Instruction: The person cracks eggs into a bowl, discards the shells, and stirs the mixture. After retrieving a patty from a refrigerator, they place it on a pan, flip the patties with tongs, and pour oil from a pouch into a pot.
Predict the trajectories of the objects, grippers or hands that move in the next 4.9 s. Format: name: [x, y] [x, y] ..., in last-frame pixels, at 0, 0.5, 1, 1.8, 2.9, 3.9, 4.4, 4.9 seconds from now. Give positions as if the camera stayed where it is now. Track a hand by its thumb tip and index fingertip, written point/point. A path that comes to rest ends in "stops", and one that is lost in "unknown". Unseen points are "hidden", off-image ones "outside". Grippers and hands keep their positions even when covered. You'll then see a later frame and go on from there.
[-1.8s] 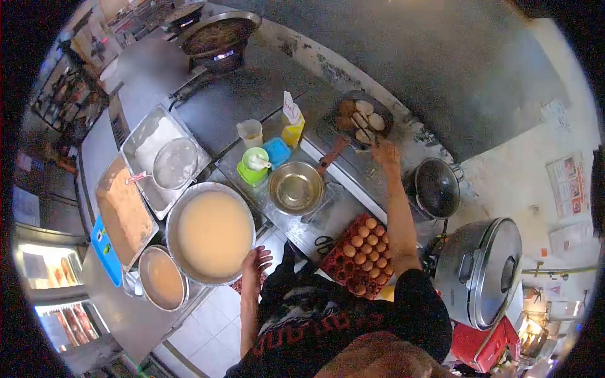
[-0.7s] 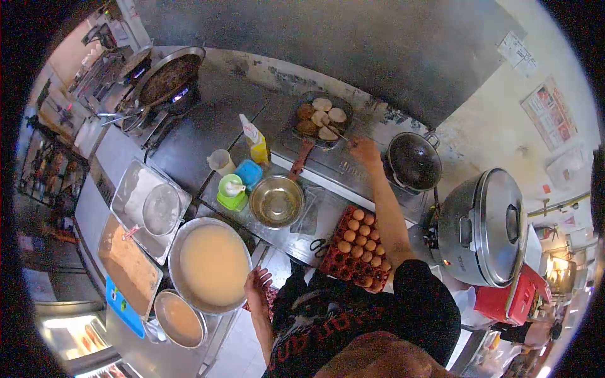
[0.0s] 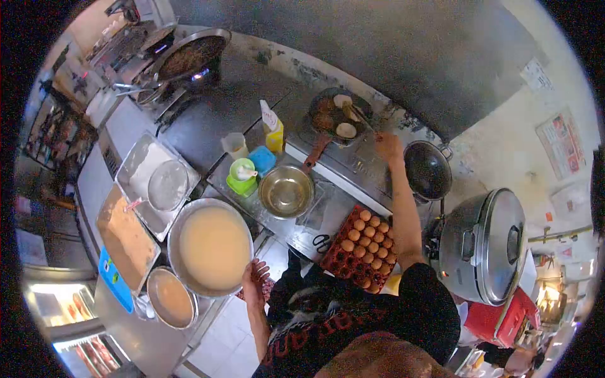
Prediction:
metal tongs: [362, 119] [357, 129] [348, 126] [352, 140] [342, 120] [343, 131] [344, 128] [355, 130]
right hand: [376, 142]/[375, 139] [368, 141]/[369, 141] [360, 139]/[361, 136] [361, 153]/[365, 149] [344, 128]/[348, 130] [351, 139]/[355, 138] [357, 137]/[360, 135] [366, 136]/[369, 131]

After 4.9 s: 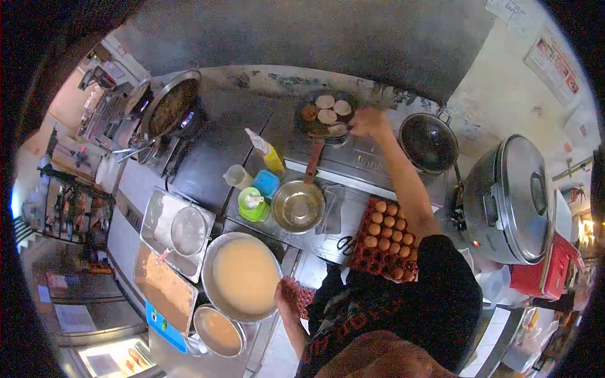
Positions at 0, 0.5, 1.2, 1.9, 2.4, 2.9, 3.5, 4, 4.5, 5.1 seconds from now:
metal tongs: [340, 128] [343, 129] [328, 120] [349, 114] [338, 125] [334, 138] [334, 138] [315, 124] [325, 127] [343, 129]
right hand: [354, 131]/[355, 123] [353, 130]/[358, 127] [332, 128]/[337, 125] [358, 120]/[360, 118] [353, 133]/[357, 127] [349, 145]/[351, 136] [349, 144]/[351, 137] [326, 131]/[331, 127] [334, 134]/[337, 128] [357, 142]/[361, 135]

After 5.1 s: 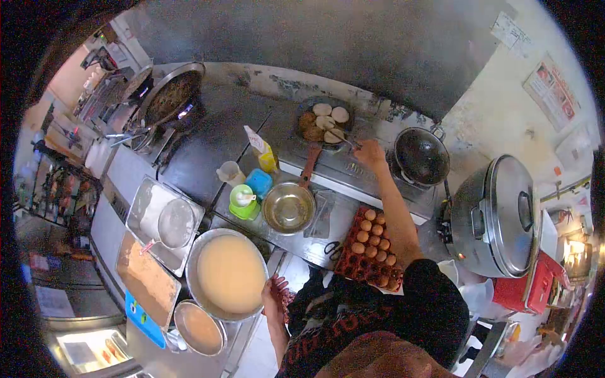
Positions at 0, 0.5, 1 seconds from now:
metal tongs: [341, 136] [371, 182] [398, 216]
left hand: [268, 281]/[277, 276] [300, 194]/[298, 189] [315, 160]/[316, 168]
right hand: [353, 150]/[357, 143] [381, 211]/[373, 217] [401, 252]/[395, 251]

